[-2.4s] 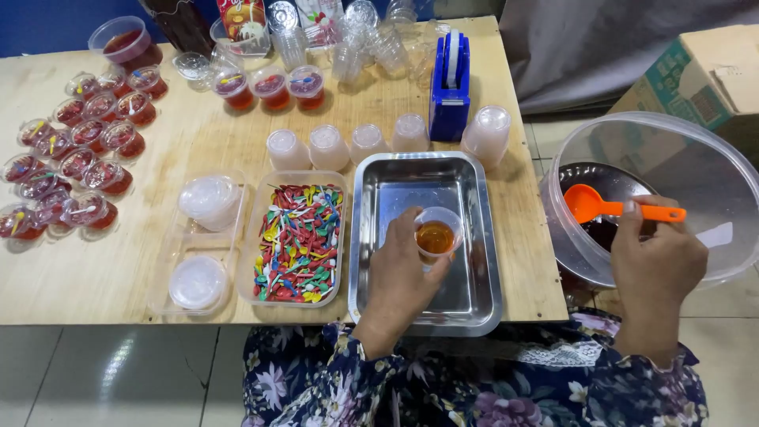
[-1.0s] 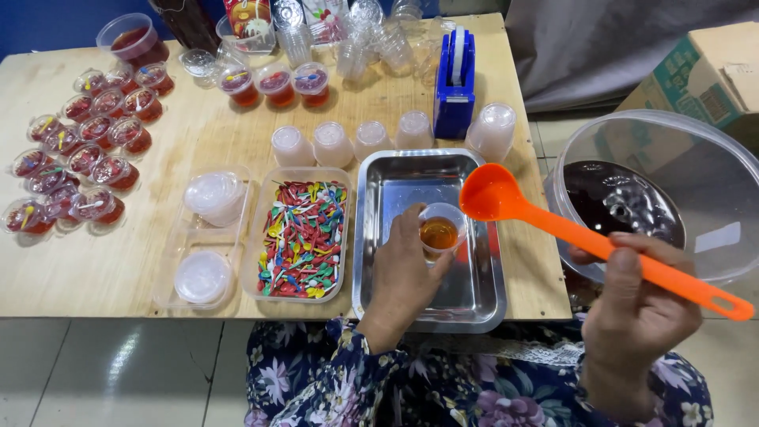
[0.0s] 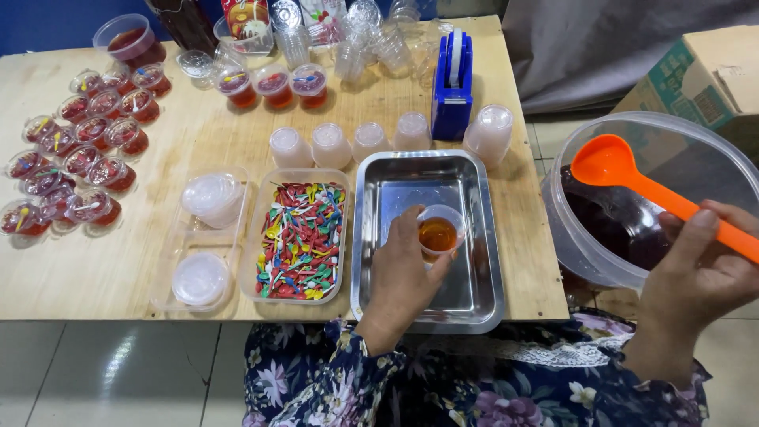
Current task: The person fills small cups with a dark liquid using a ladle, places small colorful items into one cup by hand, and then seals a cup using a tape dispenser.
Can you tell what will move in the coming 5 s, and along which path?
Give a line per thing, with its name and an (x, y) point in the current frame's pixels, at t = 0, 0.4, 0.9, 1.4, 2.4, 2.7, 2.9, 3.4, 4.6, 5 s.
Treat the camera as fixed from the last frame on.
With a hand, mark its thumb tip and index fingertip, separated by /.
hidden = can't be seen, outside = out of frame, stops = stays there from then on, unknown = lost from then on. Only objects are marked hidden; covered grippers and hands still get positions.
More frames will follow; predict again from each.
orange plastic ladle: (658, 195) (620, 212) (646, 212) (637, 210) (572, 229) (659, 197) (632, 208) (630, 217) (523, 248) (537, 247)
right hand: (710, 208)/(708, 203) (644, 212)/(639, 215) (686, 205)/(678, 208) (743, 231)/(726, 227) (634, 234)/(619, 236) (713, 211)/(709, 207) (654, 211)/(651, 213) (653, 211)/(650, 220) (550, 274)/(556, 270) (577, 271)/(579, 264)

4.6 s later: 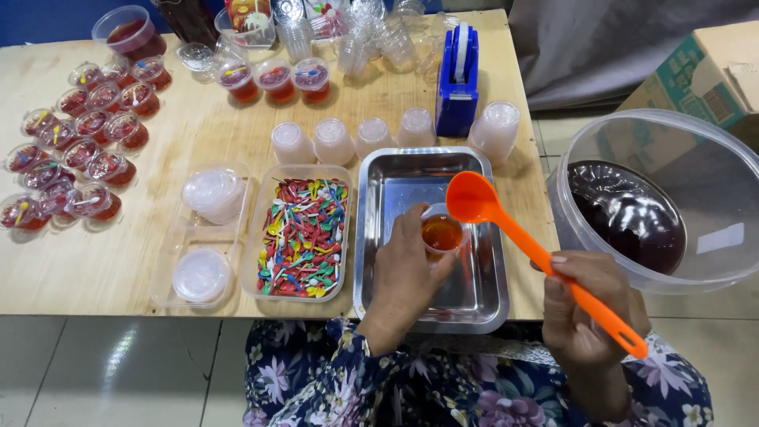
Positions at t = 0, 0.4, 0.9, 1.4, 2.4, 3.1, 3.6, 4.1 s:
orange plastic ladle: (528, 247) (542, 246) (660, 202) (635, 220) (577, 238) (530, 249) (668, 201) (624, 219)
right hand: (555, 274)/(561, 270) (582, 271)/(584, 263) (692, 209)/(688, 205) (660, 214)/(654, 223) (629, 250)/(625, 250) (562, 269)/(566, 265) (711, 217)/(715, 212) (644, 216)/(638, 225)

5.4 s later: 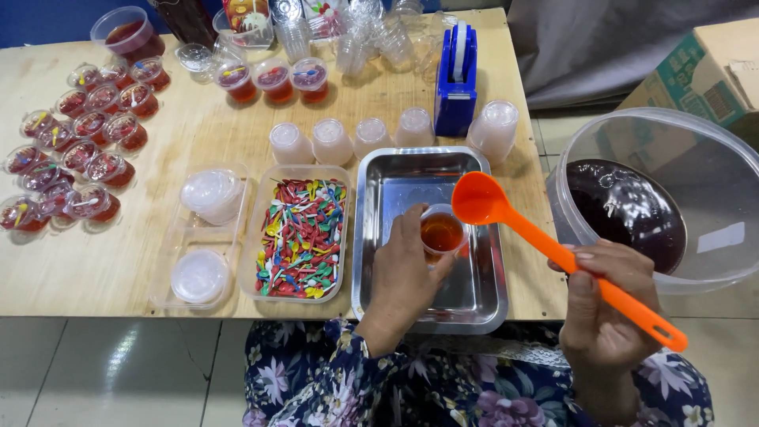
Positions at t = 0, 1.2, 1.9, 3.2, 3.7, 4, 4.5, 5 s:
orange plastic ladle: (546, 244) (638, 218) (674, 203) (589, 239) (635, 215) (628, 219) (672, 207) (581, 242)
right hand: (582, 269)/(582, 265) (663, 216)/(656, 222) (753, 226)/(737, 224) (638, 269)/(639, 262) (658, 216)/(653, 219) (652, 220)/(644, 223) (751, 227)/(737, 228) (630, 261)/(632, 253)

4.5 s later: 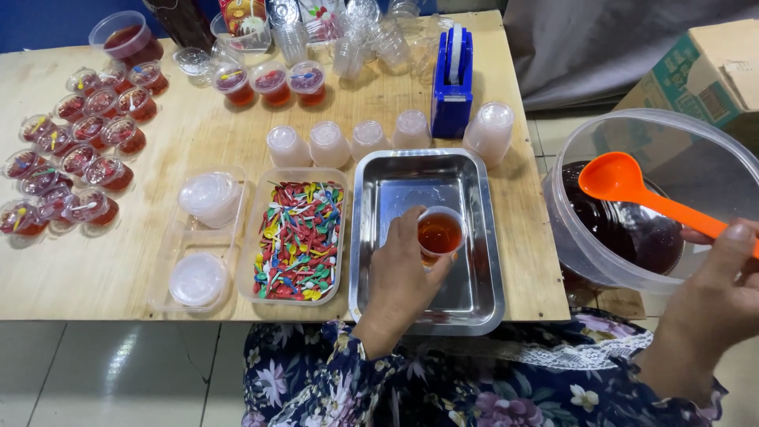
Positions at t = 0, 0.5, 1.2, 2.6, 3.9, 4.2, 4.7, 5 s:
orange plastic ladle: (666, 208) (575, 242) (527, 237) (490, 191) stops
small clear plastic cup: (439, 232) (440, 234) (440, 235) (434, 254) (421, 259) stops
left hand: (451, 256)/(422, 209) (453, 256)/(424, 209) (452, 257)/(424, 209) (445, 281)/(424, 230) (409, 299)/(380, 243) (324, 321)/(297, 274) (170, 343)/(160, 303) (121, 341)/(133, 303)
right hand: (745, 226)/(731, 227) (624, 261)/(626, 253) (560, 264)/(556, 259) (526, 239)/(530, 203) (443, 286)/(436, 266) (378, 295)/(369, 278) (220, 334)/(202, 319) (197, 307)/(182, 291)

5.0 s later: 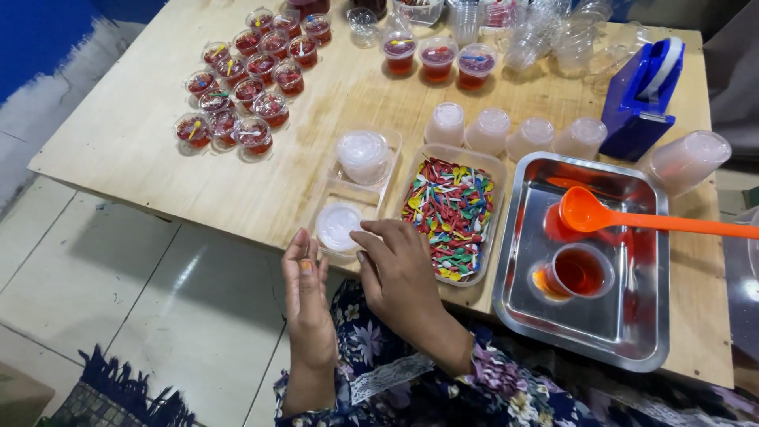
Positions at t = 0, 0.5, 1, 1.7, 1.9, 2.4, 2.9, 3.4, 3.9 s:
round clear plastic lid: (339, 227) (339, 227) (340, 226) (334, 225) (333, 225) (332, 225) (344, 229) (462, 247) (583, 272)
left hand: (303, 264)/(303, 233) (280, 252)/(292, 222) (285, 247)/(296, 219) (285, 248)/(284, 219) (317, 245)/(291, 219) (324, 247)/(297, 220) (338, 246)/(315, 222) (441, 265)/(435, 237) (564, 280)/(565, 250)
right hand: (362, 253)/(353, 235) (351, 238)/(349, 210) (349, 237)/(349, 214) (344, 230)/(335, 209) (345, 229)/(336, 209) (345, 233)/(336, 212) (366, 237)/(360, 214) (488, 266)/(491, 235) (602, 289)/(611, 264)

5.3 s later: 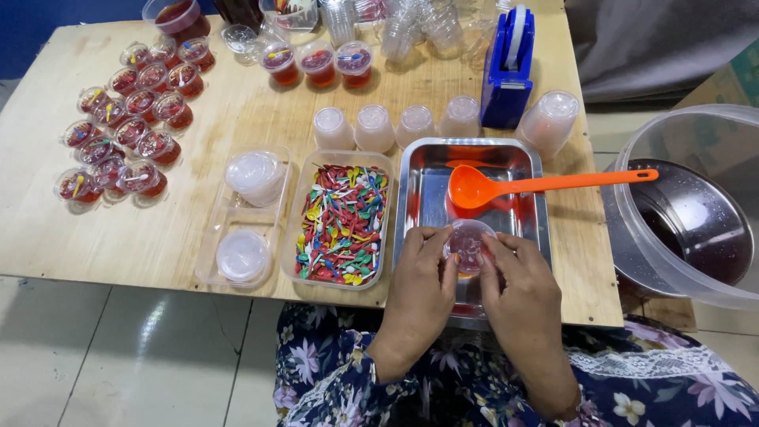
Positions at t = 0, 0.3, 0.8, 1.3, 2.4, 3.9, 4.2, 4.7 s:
left hand: (454, 254)/(450, 226) (454, 255)/(450, 224) (467, 262)/(469, 236) (466, 262)/(472, 239) (464, 236)/(467, 202) (452, 235)/(451, 193) (461, 235)/(452, 189) (453, 224)/(449, 186)
right hand: (484, 257)/(485, 234) (483, 258)/(485, 233) (483, 257)/(485, 235) (481, 259)/(482, 238) (478, 257)/(487, 259) (480, 232)/(493, 230) (476, 215)/(486, 215) (481, 233)/(490, 228)

